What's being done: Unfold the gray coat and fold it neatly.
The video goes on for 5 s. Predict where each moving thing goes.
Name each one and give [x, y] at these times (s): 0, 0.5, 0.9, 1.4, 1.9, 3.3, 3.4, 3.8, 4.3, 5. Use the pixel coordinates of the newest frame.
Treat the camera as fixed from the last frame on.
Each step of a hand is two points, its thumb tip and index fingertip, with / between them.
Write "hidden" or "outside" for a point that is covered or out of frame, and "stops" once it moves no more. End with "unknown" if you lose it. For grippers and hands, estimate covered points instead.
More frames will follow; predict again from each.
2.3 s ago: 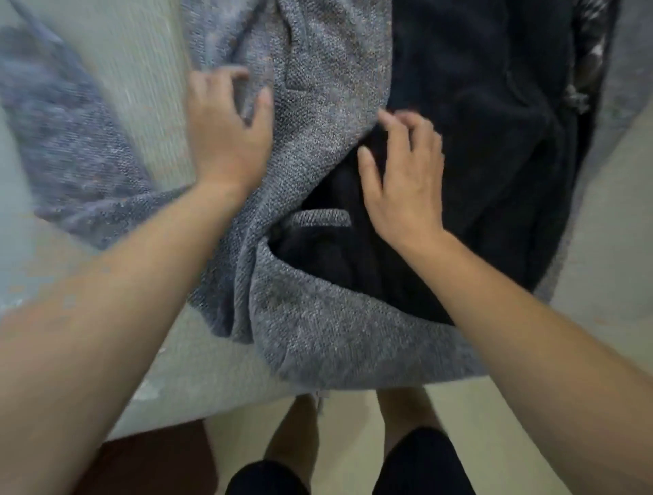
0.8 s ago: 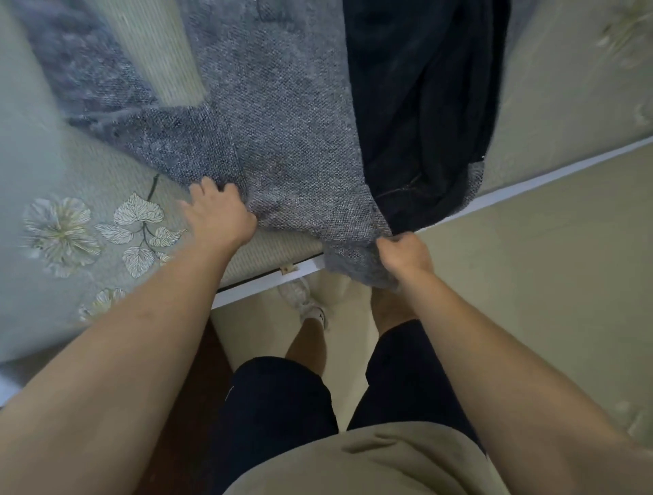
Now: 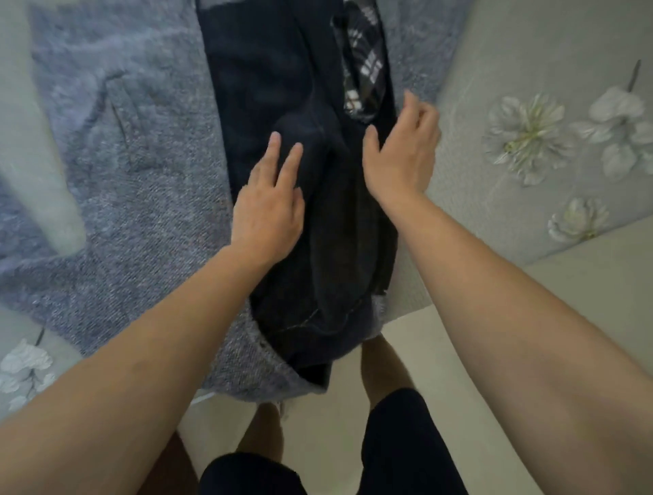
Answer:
gray knit hooded coat: [240, 163] [269, 145] [268, 168] [268, 159] [226, 144] [205, 151] [207, 154] [197, 148] [204, 170] [209, 206]
left hand: [298, 190]/[292, 147] [352, 167]/[341, 123] [314, 44]/[304, 53] [320, 7]/outside [130, 1]/[171, 28] unknown
right hand: [376, 129]/[409, 95] [458, 73]/[476, 58] outside outside/[433, 15] [224, 8]/outside [235, 149]/[258, 83] [230, 149]/[255, 79] [266, 148]/[290, 110] [336, 335]/[343, 313] [265, 365]/[275, 338]

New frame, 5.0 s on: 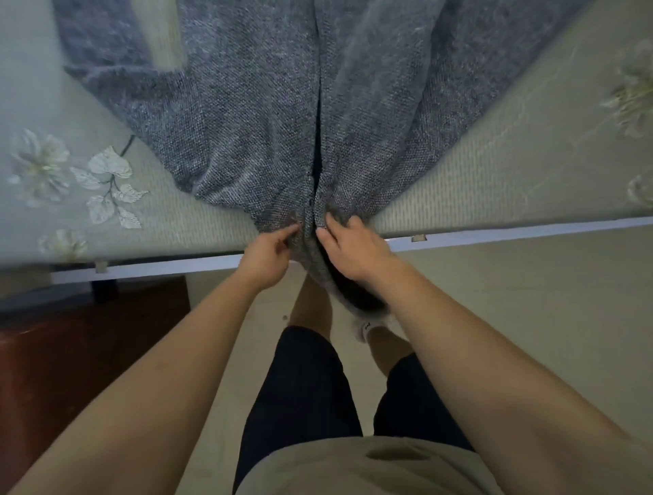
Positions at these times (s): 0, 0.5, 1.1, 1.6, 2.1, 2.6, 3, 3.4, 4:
gray knit hooded coat: [318, 56] [320, 39] [328, 23] [346, 48] [352, 56] [352, 52] [358, 2] [313, 35] [315, 43]
left hand: [286, 247]/[296, 228] [329, 150]/[379, 97] [365, 132]/[347, 105] [460, 181]/[469, 148] [453, 181]/[468, 147] [459, 181]/[472, 146] outside [261, 20]/[274, 39] [210, 52]/[204, 64]
right hand: [321, 227]/[329, 215] [499, 69]/[510, 95] [508, 178]/[509, 183] [546, 191]/[538, 208] [634, 88]/[623, 99] outside outside [330, 109]/[344, 71] [302, 132]/[314, 86]

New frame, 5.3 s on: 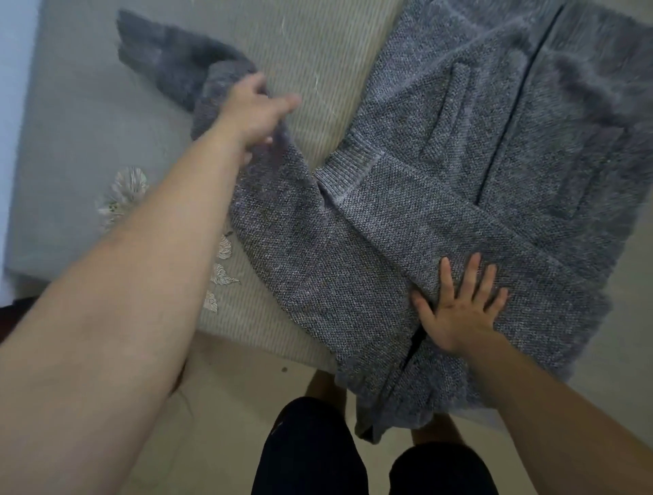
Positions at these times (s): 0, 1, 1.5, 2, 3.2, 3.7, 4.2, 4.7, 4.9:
gray knit hooded coat: [469, 225] [451, 224] [459, 223] [484, 212] [469, 220] [473, 271] [467, 352] [463, 353] [460, 302]
right hand: [413, 288]/[450, 256] [257, 255]/[273, 191] [558, 152]/[478, 155] [538, 200]/[540, 189] [472, 244]/[537, 212] [445, 432]/[466, 430] [409, 472]/[396, 467] [522, 436]/[470, 394] [501, 372]/[524, 347]

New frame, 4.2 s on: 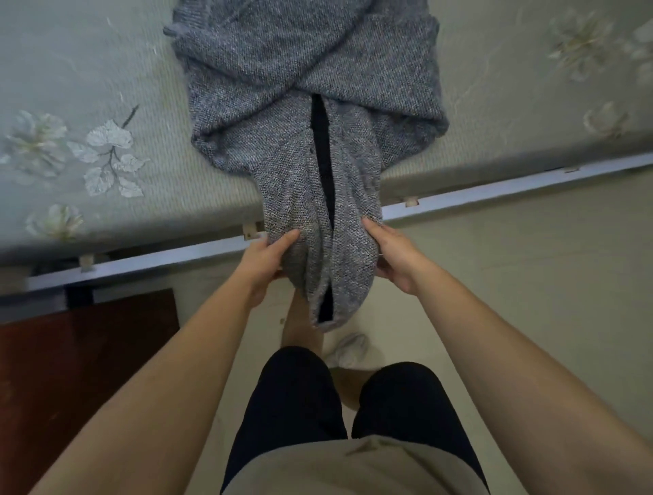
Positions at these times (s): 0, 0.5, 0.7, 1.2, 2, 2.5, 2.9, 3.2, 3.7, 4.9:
gray knit hooded coat: [311, 41] [300, 30] [299, 27] [302, 38] [289, 133] [282, 57] [298, 75] [299, 74] [295, 63] outside
left hand: [298, 232]/[299, 236] [219, 124]/[252, 119] [242, 97]/[243, 88] [290, 156]/[295, 117] [265, 257]/[268, 241] outside outside outside [333, 90]/[314, 59] [126, 34]/[141, 44]
right hand: [359, 222]/[352, 233] [390, 86]/[356, 109] [361, 68]/[381, 61] [340, 173]/[336, 99] [348, 253]/[339, 229] outside outside outside [379, 66]/[422, 50] [169, 42]/outside

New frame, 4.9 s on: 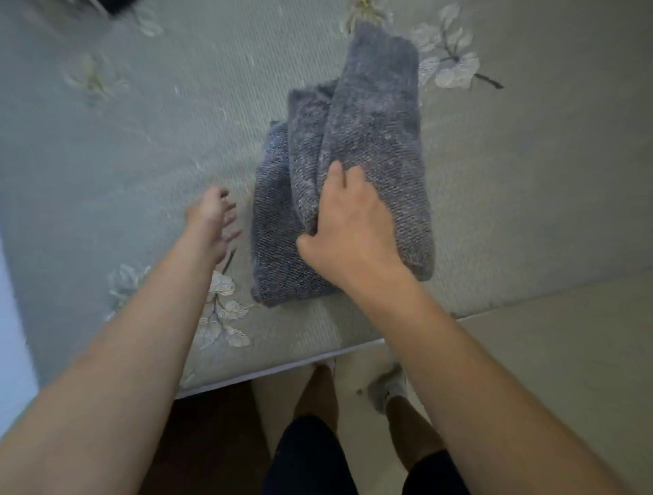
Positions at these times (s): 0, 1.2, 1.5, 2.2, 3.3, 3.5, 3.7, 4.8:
gray knit hooded coat: [347, 173] [295, 189] [299, 187] [306, 198] hidden hidden hidden hidden
left hand: [227, 192]/[238, 194] [243, 173]/[229, 185] [246, 166]/[232, 187] [265, 164]/[249, 193] unknown
right hand: [300, 233]/[341, 157] [305, 196]/[322, 155] [308, 184]/[322, 148] [317, 177]/[378, 168] unknown

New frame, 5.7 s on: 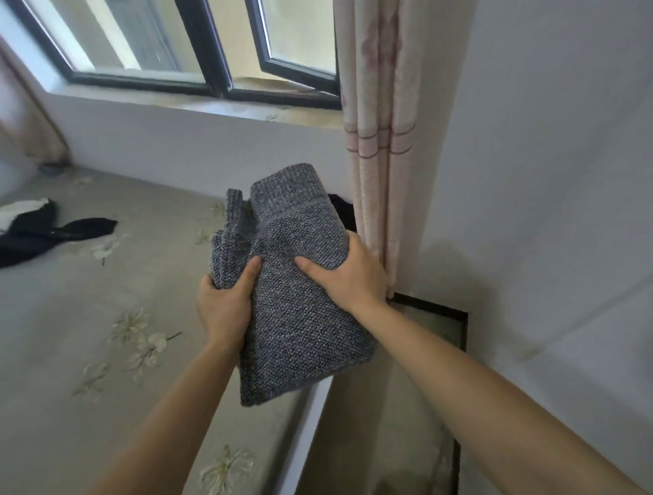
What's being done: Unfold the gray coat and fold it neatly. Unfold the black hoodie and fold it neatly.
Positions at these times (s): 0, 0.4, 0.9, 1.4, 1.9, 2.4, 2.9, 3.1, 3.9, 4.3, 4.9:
gray knit hooded coat: [291, 286] [276, 190] [292, 175] [296, 175] [302, 196] [290, 164] [290, 164] hidden hidden hidden hidden
left hand: [258, 257]/[236, 264] [246, 193]/[236, 216] [278, 193]/[279, 214] [272, 195]/[247, 206] [298, 202]/[288, 198] [262, 181]/[245, 177] outside unknown
right hand: [294, 256]/[336, 230] [270, 185]/[296, 170] [288, 180]/[293, 163] [296, 197]/[300, 179] [311, 229]/[314, 206] [289, 178]/[292, 166] [77, 151]/[56, 108] outside unknown

